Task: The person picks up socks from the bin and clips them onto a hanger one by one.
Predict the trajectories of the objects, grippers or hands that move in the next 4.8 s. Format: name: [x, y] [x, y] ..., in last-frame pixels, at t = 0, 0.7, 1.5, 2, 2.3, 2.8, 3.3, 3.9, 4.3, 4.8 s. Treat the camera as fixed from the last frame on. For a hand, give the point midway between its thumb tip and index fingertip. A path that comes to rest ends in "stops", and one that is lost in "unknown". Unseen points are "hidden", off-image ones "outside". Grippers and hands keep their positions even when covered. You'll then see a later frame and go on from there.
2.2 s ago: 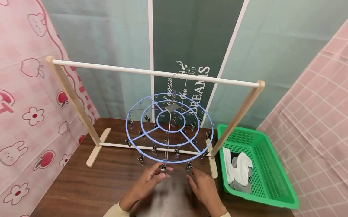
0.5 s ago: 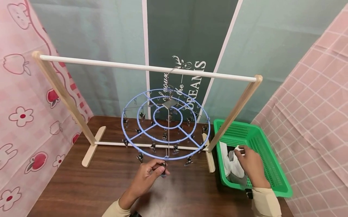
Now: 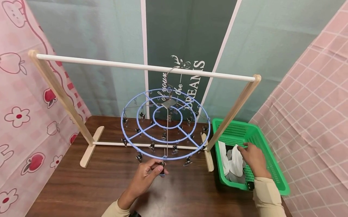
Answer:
right hand: [246, 147] [245, 145] [246, 152] [245, 154] [244, 158] [245, 159] [243, 156] [242, 146] [245, 144] [240, 146]

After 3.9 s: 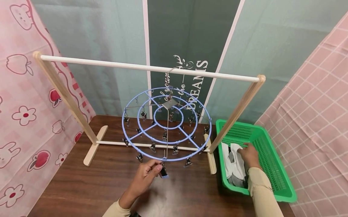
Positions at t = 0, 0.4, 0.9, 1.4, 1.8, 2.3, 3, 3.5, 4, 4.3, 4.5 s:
white sock: [238, 162] [237, 161] [238, 159] [238, 159] [238, 159] [239, 154] [238, 148] [236, 146] [230, 156] [224, 163] [221, 166]
right hand: [247, 149] [250, 147] [244, 149] [244, 144] [245, 143] [247, 140] [250, 136] [249, 135] [244, 144] [236, 153] [233, 156]

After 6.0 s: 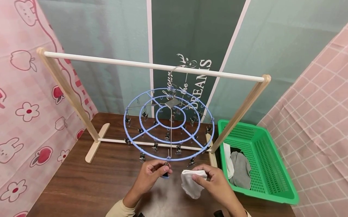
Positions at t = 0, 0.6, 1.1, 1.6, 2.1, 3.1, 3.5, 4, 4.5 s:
white sock: [191, 184] [185, 187] [182, 189] [179, 191] [175, 193] [169, 192] [167, 191] [166, 186] [163, 180]
left hand: [171, 169] [172, 171] [170, 170] [170, 171] [170, 171] [170, 171] [169, 170] [167, 170] [162, 166]
right hand: [195, 177] [188, 181] [183, 182] [179, 184] [175, 186] [171, 183] [170, 182] [173, 182] [181, 179]

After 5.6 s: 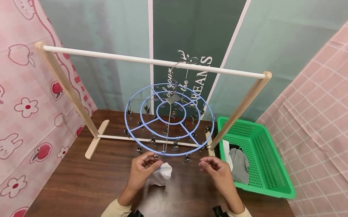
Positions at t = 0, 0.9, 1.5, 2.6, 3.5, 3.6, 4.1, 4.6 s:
white sock: [162, 174] [155, 166] [152, 167] [154, 166] [155, 164] [154, 164] [152, 165] [149, 164]
left hand: [162, 161] [156, 158] [153, 158] [150, 156] [151, 159] [151, 159] [148, 158] [145, 157]
right hand: [205, 163] [243, 143] [241, 135] [233, 149] [232, 149] [232, 149] [231, 152] [232, 155]

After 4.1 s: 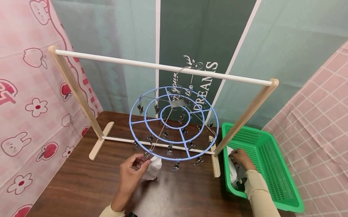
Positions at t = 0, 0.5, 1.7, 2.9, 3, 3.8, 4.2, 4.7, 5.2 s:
white sock: [153, 169] [150, 168] [143, 167] [138, 163] stops
white sock: [232, 166] [232, 166] [236, 157] [238, 159] [239, 159] [242, 152] [241, 150] stops
left hand: [150, 162] [147, 160] [140, 161] [165, 169] [165, 171] [169, 175] [172, 177] [172, 177] [170, 173]
right hand: [235, 159] [236, 162] [249, 154] [247, 149] [247, 149] [251, 146] [250, 140] [247, 140] [247, 142]

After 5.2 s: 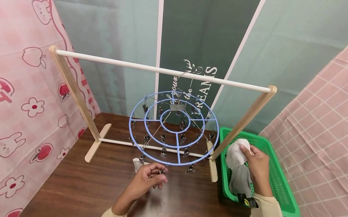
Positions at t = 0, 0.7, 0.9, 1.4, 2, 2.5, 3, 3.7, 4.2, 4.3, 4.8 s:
white sock: [237, 154] [228, 164] [219, 172] [198, 185] [184, 198] [176, 195] [174, 201] [170, 191] [166, 194] stops
right hand: [246, 146] [234, 160] [226, 168] [200, 182] [181, 190] [178, 191] [176, 189] [175, 190] [170, 188] [170, 188] [172, 185]

